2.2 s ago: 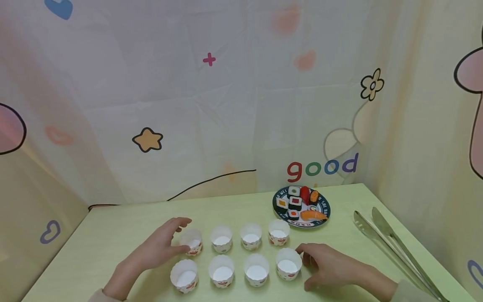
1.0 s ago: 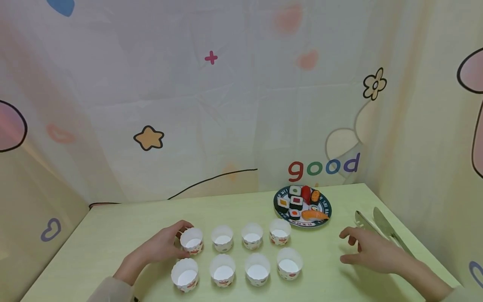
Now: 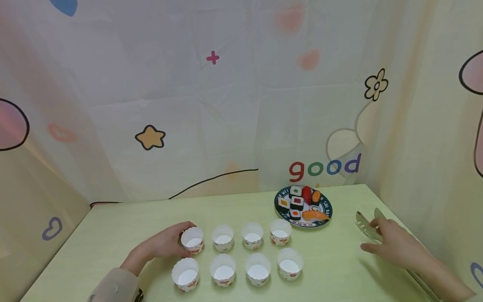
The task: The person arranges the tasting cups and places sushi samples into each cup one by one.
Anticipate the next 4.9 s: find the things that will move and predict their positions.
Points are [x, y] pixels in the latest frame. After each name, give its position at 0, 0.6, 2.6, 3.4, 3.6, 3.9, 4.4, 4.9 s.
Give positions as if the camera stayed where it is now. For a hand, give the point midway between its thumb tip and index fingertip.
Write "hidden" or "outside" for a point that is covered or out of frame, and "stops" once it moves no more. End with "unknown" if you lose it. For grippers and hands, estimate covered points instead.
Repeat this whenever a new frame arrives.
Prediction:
metal serving tongs: [371, 227] [392, 243] [391, 233] [374, 220] [366, 217] [359, 218] [351, 220] [347, 222]
right hand: [360, 229] [379, 228] [394, 239] [379, 225] [371, 225] [363, 223] [354, 223] [351, 227]

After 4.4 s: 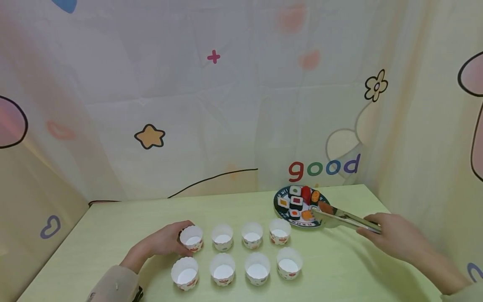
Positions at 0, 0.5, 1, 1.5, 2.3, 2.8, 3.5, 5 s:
metal serving tongs: [350, 221] [346, 222] [344, 221] [344, 220] [331, 211] [310, 208] [297, 210] [265, 210]
orange salmon nigiri sushi: [311, 216] [310, 215] [310, 215] [310, 214] [299, 204] [279, 202] [265, 205] [235, 208]
right hand: [353, 223] [350, 227] [350, 226] [350, 225] [340, 219] [323, 215] [309, 215] [281, 215]

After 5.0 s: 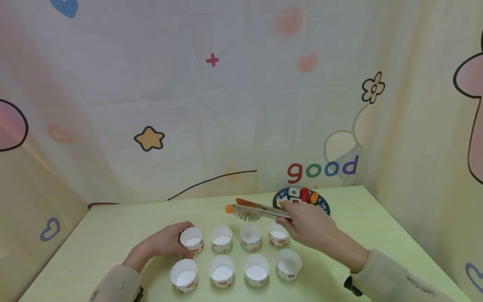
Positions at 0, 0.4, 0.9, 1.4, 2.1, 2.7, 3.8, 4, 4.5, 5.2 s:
metal serving tongs: [264, 211] [257, 213] [249, 216] [238, 220] [228, 225] [223, 228] [218, 230] stops
orange salmon nigiri sushi: [234, 210] [227, 212] [218, 216] [208, 222] [197, 228] [192, 231] [189, 234] [189, 234] [188, 235] [190, 240]
right hand: [280, 216] [274, 217] [266, 220] [256, 223] [247, 227] [244, 228] [238, 229] stops

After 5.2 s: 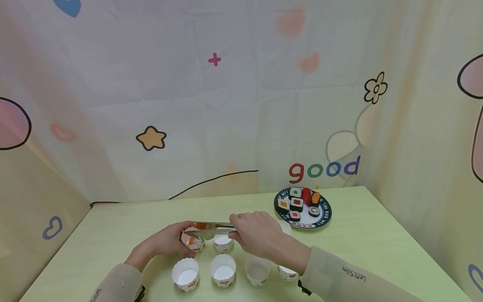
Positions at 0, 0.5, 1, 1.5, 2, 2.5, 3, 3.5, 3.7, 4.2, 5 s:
metal serving tongs: [218, 229] [219, 229] [218, 232] [221, 232] [230, 228] [241, 221] [252, 220] [266, 218] [270, 217] [280, 214] [296, 204]
left hand: [204, 235] [204, 235] [205, 238] [206, 236] [204, 238] [204, 239] [206, 234] [211, 231] [215, 228] [222, 227] [227, 229]
right hand: [236, 227] [238, 229] [237, 231] [239, 230] [248, 228] [256, 225] [265, 223] [278, 220] [282, 219] [291, 215] [304, 209]

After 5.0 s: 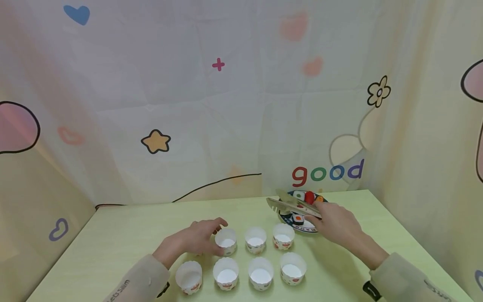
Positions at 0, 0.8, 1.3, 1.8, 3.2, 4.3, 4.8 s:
metal serving tongs: [300, 207] [303, 209] [304, 209] [305, 208] [306, 208] [290, 212] [283, 215]
square sushi roll with yellow-orange center: [287, 208] [287, 208] [287, 208] [286, 205] [285, 205] [267, 209] [259, 213]
right hand: [307, 213] [312, 214] [312, 214] [312, 214] [312, 213] [299, 217] [293, 218]

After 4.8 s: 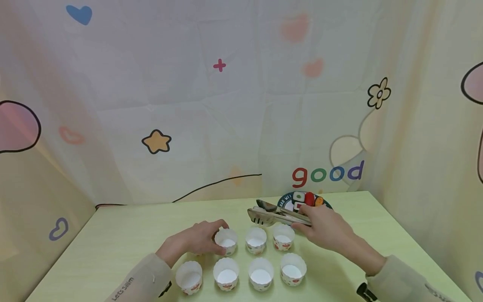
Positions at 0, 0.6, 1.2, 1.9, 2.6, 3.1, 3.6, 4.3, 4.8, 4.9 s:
metal serving tongs: [283, 216] [275, 220] [267, 222] [259, 227] [255, 229] [252, 231] [251, 232] stops
square sushi roll with yellow-orange center: [260, 213] [252, 217] [243, 221] [236, 225] [232, 229] [230, 230] stops
right hand: [293, 219] [287, 222] [279, 225] [273, 230] [269, 231] [267, 233] [266, 233] stops

